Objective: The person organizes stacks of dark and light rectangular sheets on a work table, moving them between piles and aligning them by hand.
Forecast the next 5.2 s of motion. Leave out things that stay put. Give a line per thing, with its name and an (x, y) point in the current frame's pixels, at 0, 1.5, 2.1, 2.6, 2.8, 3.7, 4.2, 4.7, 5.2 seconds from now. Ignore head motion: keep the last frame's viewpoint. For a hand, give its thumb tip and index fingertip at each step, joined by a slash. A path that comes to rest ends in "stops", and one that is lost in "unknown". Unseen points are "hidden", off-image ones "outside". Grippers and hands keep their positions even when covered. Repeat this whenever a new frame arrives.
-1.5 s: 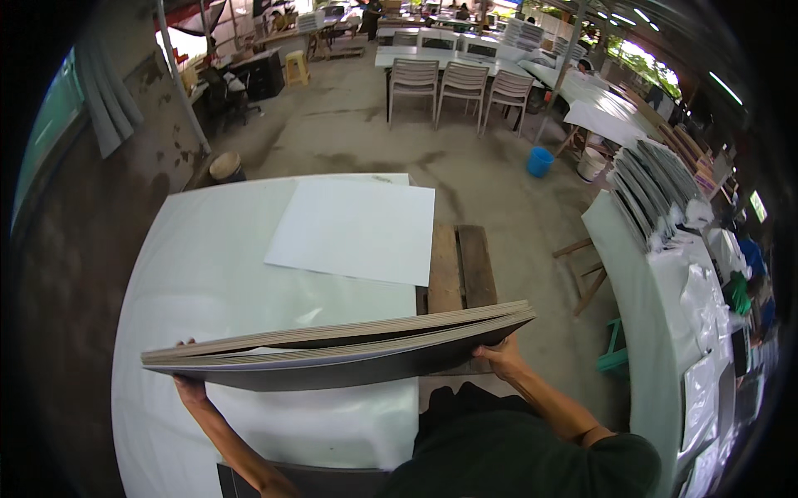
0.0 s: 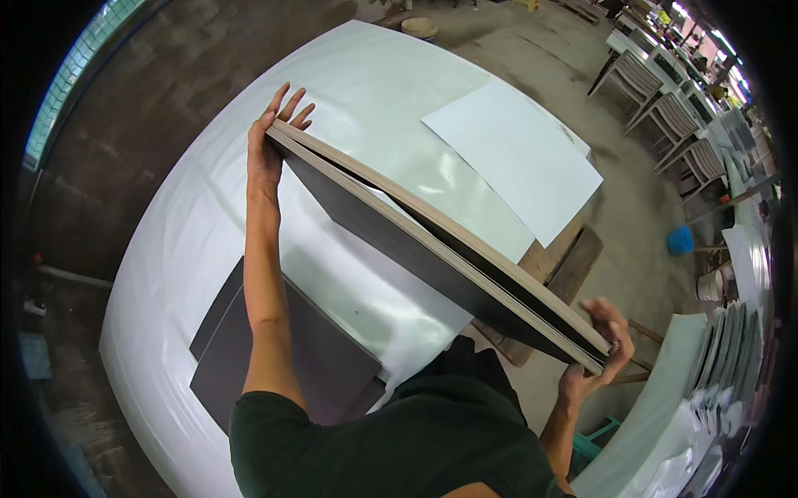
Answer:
stack of dark boards: (424, 249) (395, 285) (422, 246) (406, 289) (407, 286) (388, 312) (445, 260) (438, 270) (446, 247)
thin black-and-white sheet: (384, 199) (378, 277) (444, 297) (458, 261) (526, 184) (522, 147) stops
left hand: (273, 112)/(289, 85) (268, 121)/(274, 90) (268, 118)/(272, 84) (233, 121)/(258, 99) (254, 118)/(269, 98) (249, 124)/(251, 103) (282, 95)/(282, 76) (242, 111)/(264, 92) (246, 140)/(287, 93)
right hand: (573, 366)/(604, 319) (483, 307)/(460, 267) (529, 288)/(520, 273) (612, 363)/(608, 340) (661, 355)/(660, 325) (525, 211)/(524, 184) (520, 387)/(551, 334) (525, 331)/(546, 307) (509, 326)/(527, 304)

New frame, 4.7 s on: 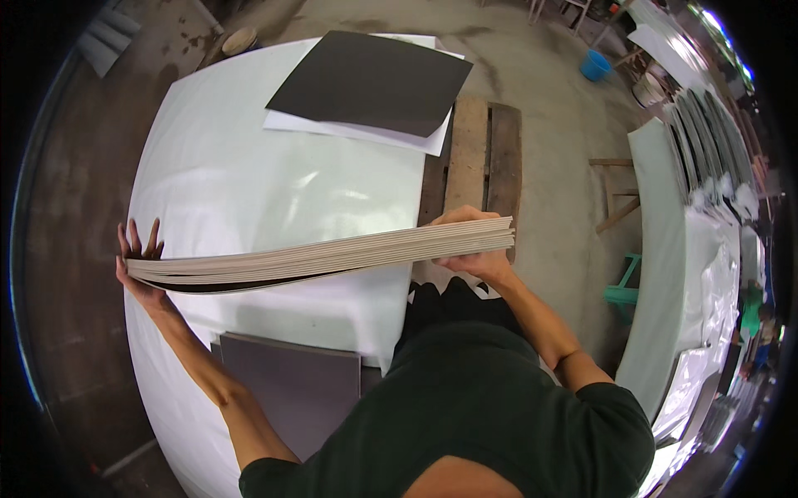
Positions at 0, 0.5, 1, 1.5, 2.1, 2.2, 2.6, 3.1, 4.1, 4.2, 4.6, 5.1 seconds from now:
stack of dark boards: (324, 258) (322, 231) (300, 217) (325, 246) (328, 258) (336, 260) (332, 257) (340, 255) (254, 241) (238, 233) (240, 238) (328, 243)
left hand: (113, 258)/(121, 225) (130, 275)/(136, 211) (167, 198)/(188, 198) (246, 207)/(233, 196) (382, 217)/(363, 194) (414, 242)/(400, 213) (385, 259)/(376, 225) (399, 273)/(392, 236) (130, 258)/(147, 207) (132, 268)/(144, 203) (136, 231)/(118, 228) (242, 224)/(218, 177)
right hand: (426, 265)/(433, 228) (438, 254)/(445, 222) (417, 232)/(428, 219) (400, 246)/(405, 257) (539, 318)/(544, 307) (559, 344)/(564, 335) (567, 389)/(571, 383) (466, 237)/(453, 236) (419, 264)/(431, 228) (420, 258)/(431, 210) (424, 236)/(430, 194) (479, 272)/(408, 205)

